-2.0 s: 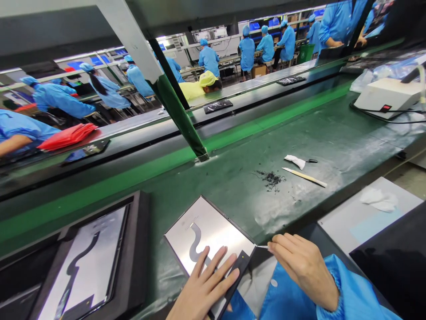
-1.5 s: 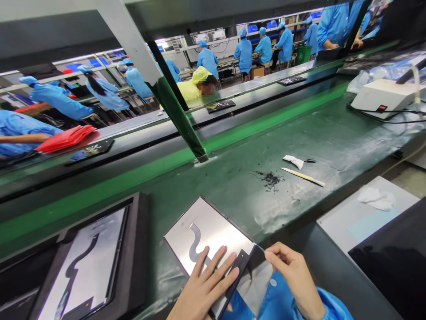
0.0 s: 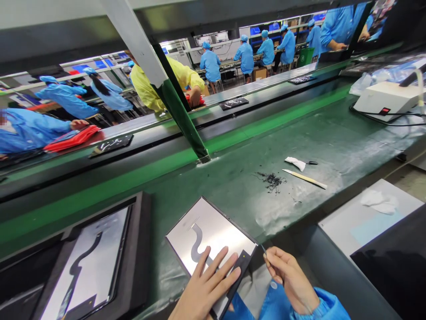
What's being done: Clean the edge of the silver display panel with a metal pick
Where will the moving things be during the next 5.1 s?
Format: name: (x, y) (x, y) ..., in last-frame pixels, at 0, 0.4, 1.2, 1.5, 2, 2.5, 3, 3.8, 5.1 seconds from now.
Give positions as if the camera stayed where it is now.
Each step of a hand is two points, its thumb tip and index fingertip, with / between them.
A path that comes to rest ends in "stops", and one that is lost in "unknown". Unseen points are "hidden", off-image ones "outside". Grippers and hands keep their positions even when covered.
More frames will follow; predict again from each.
silver display panel with flex cable: (210, 252) (213, 253) (206, 246) (204, 249) (204, 248) (204, 248) (204, 248) (203, 249) (212, 235)
thin metal pick: (266, 253) (264, 257) (251, 275) (250, 273) (250, 276) (253, 285) (255, 284) (256, 283) (255, 277)
left hand: (227, 290)/(241, 268) (232, 317)/(238, 276) (210, 294)/(226, 276) (231, 281)/(236, 259) (255, 309)/(256, 316) (246, 277)/(256, 271) (247, 275)/(256, 273) (249, 276)/(256, 276) (233, 269)/(246, 275)
right hand: (266, 251)/(267, 263) (265, 255)/(270, 269) (251, 275)/(260, 290) (250, 270)/(259, 286) (250, 279)/(261, 292) (251, 279)/(258, 293) (253, 290)/(260, 296) (255, 284)/(264, 300) (254, 276)/(261, 291)

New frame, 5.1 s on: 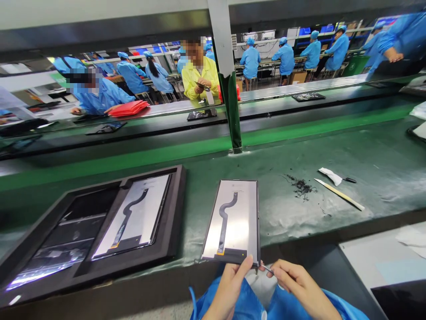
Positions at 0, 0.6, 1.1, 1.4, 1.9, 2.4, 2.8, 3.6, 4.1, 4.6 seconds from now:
thin metal pick: (270, 268) (270, 266) (270, 264) (270, 264) (271, 261) (272, 258) (273, 255) (286, 239) (281, 243) (284, 238)
left hand: (251, 254)/(259, 265) (252, 254)/(260, 269) (252, 254)/(260, 269) (252, 254)/(260, 270) (252, 254)/(261, 269) (252, 254)/(260, 267) (253, 254)/(260, 270) (252, 252)/(262, 270) (259, 248)/(261, 258) (270, 222)/(268, 232)
right hand: (272, 267)/(272, 283) (270, 266)/(277, 277) (271, 257)/(282, 274) (270, 263)/(277, 276) (269, 256)/(281, 274) (272, 252)/(281, 270) (273, 251)/(281, 267) (285, 233)/(288, 250) (282, 244)/(284, 254) (284, 241)/(283, 245)

